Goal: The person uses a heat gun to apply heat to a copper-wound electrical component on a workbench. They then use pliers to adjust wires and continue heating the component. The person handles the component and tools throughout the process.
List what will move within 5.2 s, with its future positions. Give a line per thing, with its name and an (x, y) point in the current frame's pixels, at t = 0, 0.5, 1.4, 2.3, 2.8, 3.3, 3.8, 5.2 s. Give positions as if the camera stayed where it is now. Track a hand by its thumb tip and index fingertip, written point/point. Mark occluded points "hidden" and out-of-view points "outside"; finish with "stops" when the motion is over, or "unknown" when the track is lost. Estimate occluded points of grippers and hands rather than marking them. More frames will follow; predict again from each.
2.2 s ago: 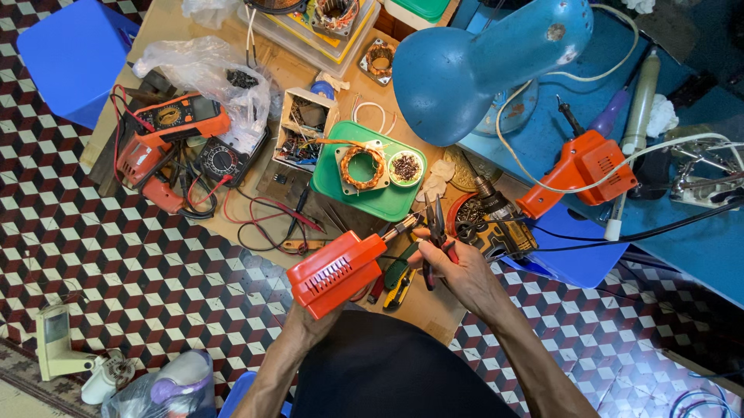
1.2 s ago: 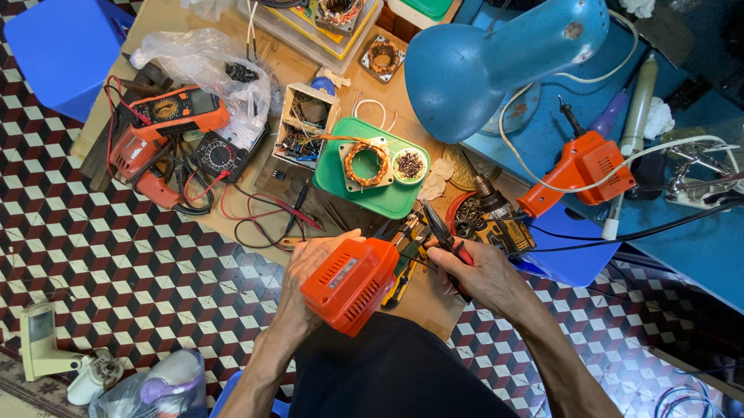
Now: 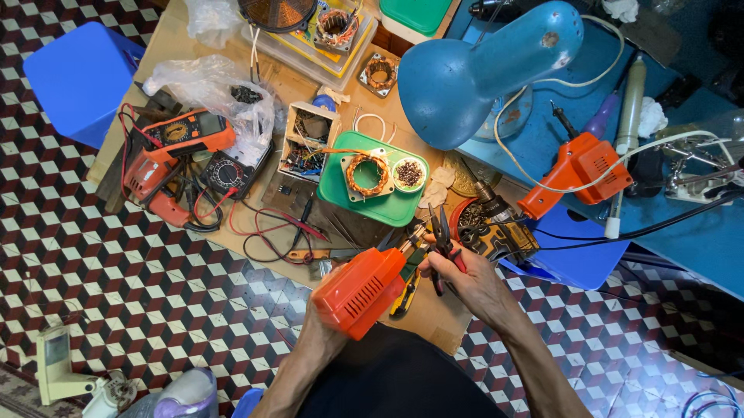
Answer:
orange soldering gun: (360, 290) (348, 250) (347, 240) (346, 241) (347, 244) (346, 247) (343, 276) (316, 260)
red and black needle-nose pliers: (444, 244) (442, 230) (434, 217) (433, 216) (432, 218) (431, 219) (440, 237) (430, 234)
left hand: (375, 298)/(377, 273) (381, 265)/(387, 255) (379, 253)/(387, 245) (376, 253)/(388, 248) (377, 257)/(390, 251) (374, 257)/(389, 253) (353, 280)/(383, 287) (352, 279)/(356, 262)
right hand: (433, 255)/(426, 250) (432, 239)/(424, 222) (422, 230)/(422, 213) (422, 228)/(423, 213) (422, 229)/(423, 216) (420, 227)/(421, 224) (427, 246)/(431, 240) (417, 247)/(409, 238)

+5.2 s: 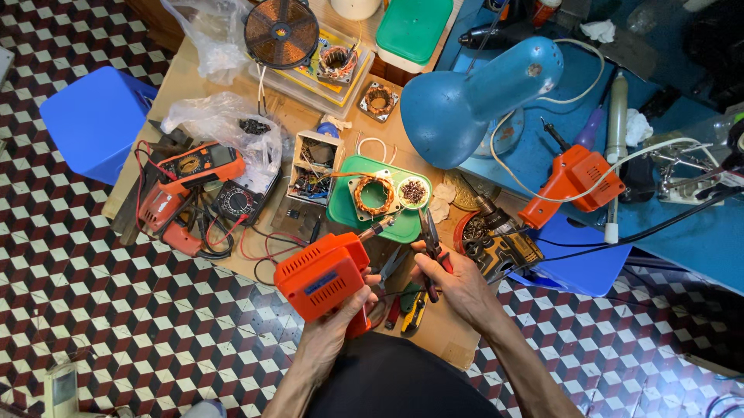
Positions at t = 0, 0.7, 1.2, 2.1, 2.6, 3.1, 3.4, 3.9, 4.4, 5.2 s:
orange soldering gun: (327, 276) (338, 276) (344, 281) (359, 285) (363, 290) (355, 294) (346, 283) (346, 276) stops
left hand: (362, 292)/(364, 276) (368, 287)/(364, 264) (363, 285)/(363, 265) (386, 292)/(364, 254) (370, 286)/(361, 260) (377, 299)/(371, 272) (376, 293)/(373, 272) (383, 290)/(384, 279) (376, 281)/(383, 276) (381, 282)/(387, 277)
right hand: (421, 257)/(413, 250) (416, 249)/(408, 243) (418, 253)/(411, 244) (430, 256)/(426, 261) (438, 260)/(447, 277) (427, 253)/(419, 247) (421, 248)/(410, 237) (421, 248)/(413, 236) (420, 246)/(418, 232) (424, 246)/(423, 245)

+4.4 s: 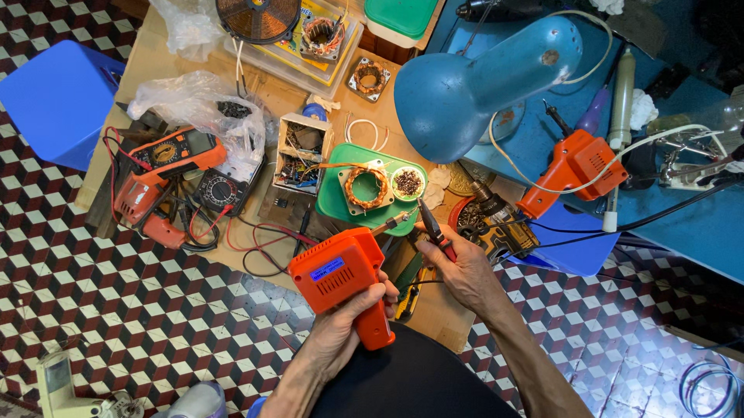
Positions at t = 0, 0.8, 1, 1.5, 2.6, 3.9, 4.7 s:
orange soldering gun: (343, 275) (346, 276) (349, 276) (350, 281) (358, 299) (358, 301) (374, 281)
red and black needle-nose pliers: (436, 233) (438, 235) (442, 236) (446, 244) (445, 246) (447, 249) (469, 255)
left hand: (378, 289)/(384, 280) (383, 289)/(388, 280) (384, 292)/(388, 281) (377, 298)/(376, 271) (384, 298)/(374, 274) (379, 299)/(367, 274) (381, 279)/(376, 256)
right hand: (421, 246)/(418, 230) (426, 246)/(424, 243) (429, 248)/(424, 246) (436, 255)/(429, 257) (433, 259)/(427, 259) (436, 258)/(429, 261) (457, 262)/(449, 256)

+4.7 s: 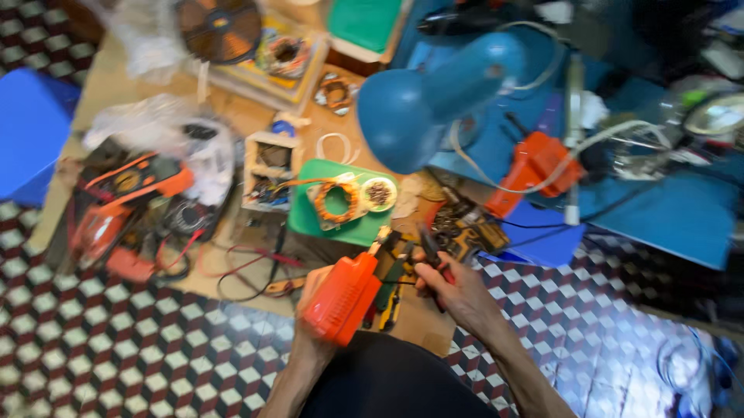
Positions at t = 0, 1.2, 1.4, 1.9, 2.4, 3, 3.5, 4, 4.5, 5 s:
orange soldering gun: (344, 296) (343, 329) (340, 328) (325, 318) (331, 306) (329, 295) (312, 281) (289, 273) (239, 198) (228, 186)
red and black needle-nose pliers: (434, 258) (415, 265) (413, 263) (399, 250) (402, 233) (398, 230) (388, 226) (408, 236) (371, 223) (352, 218)
left hand: (351, 293)/(344, 271) (377, 328)/(368, 306) (374, 328)/(365, 305) (361, 319)/(349, 297) (348, 302)/(338, 278) (351, 291)/(339, 262) (348, 286)/(342, 267) (322, 282)/(331, 269) (252, 213)/(284, 222) (244, 205)/(273, 213)
right hand: (422, 266)/(415, 261) (405, 280)/(395, 272) (403, 277)/(396, 271) (388, 264)/(383, 262) (392, 239)/(385, 238) (387, 236)/(379, 238) (379, 235)/(375, 235) (395, 252)/(388, 248) (359, 232)/(355, 238) (337, 224)/(338, 232)

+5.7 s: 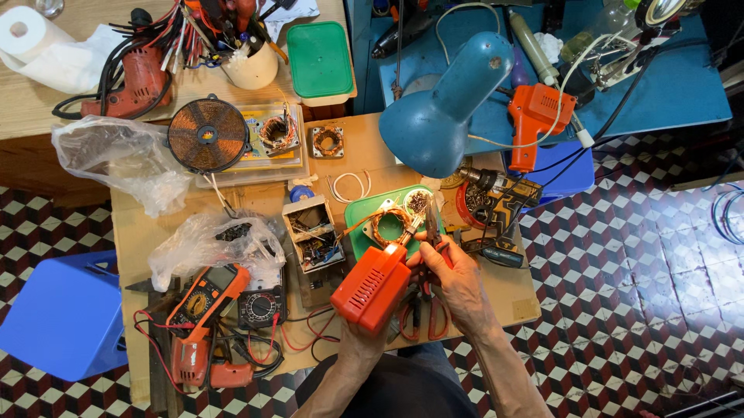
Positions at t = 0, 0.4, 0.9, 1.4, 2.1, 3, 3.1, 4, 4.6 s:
orange soldering gun: (372, 287) (374, 290) (375, 290) (377, 292) (378, 298) (385, 308) (385, 309) (473, 282) (516, 268)
red and black needle-nose pliers: (435, 237) (428, 237) (428, 239) (430, 242) (446, 247) (457, 255) (460, 257) (643, 122) (640, 96)
left hand: (386, 314)/(387, 295) (386, 315)/(387, 297) (395, 318)/(388, 298) (393, 319)/(390, 300) (393, 317)/(396, 303) (406, 308)/(397, 276) (407, 308)/(396, 273) (512, 238)/(494, 205) (522, 287)/(494, 246)
right hand: (429, 246)/(416, 239) (421, 250)/(409, 249) (420, 248)/(407, 256) (420, 250)/(410, 256) (432, 254)/(423, 260) (451, 264)/(437, 251) (456, 265)/(442, 251) (634, 127)/(654, 125) (507, 314)/(499, 278)

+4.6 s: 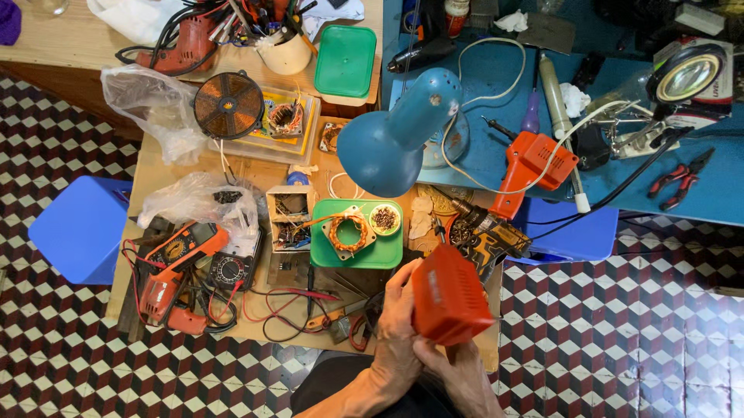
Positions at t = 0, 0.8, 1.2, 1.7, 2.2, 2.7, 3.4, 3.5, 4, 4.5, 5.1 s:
orange soldering gun: (448, 296) (438, 255) (434, 245) (430, 244) (439, 250) (455, 283) (445, 311) (449, 313) (441, 291) (430, 267) (421, 263)
left hand: (439, 314)/(421, 265) (265, 324)/(241, 306) (259, 340)/(244, 331) (262, 330)/(253, 319) (261, 324)/(253, 315) (265, 323)/(257, 315) (267, 320)/(262, 312) (267, 320)/(262, 311) (264, 316)/(263, 311) (275, 244)/(276, 237) (290, 197)/(290, 190)
right hand: (427, 338)/(440, 303) (408, 263)/(410, 259) (403, 254)/(405, 251) (399, 249)/(401, 248) (406, 255)/(407, 252) (420, 294)/(429, 282) (431, 327)/(426, 307) (436, 327)/(432, 306) (402, 298)/(407, 285) (396, 268)/(400, 262) (387, 266)/(384, 268)

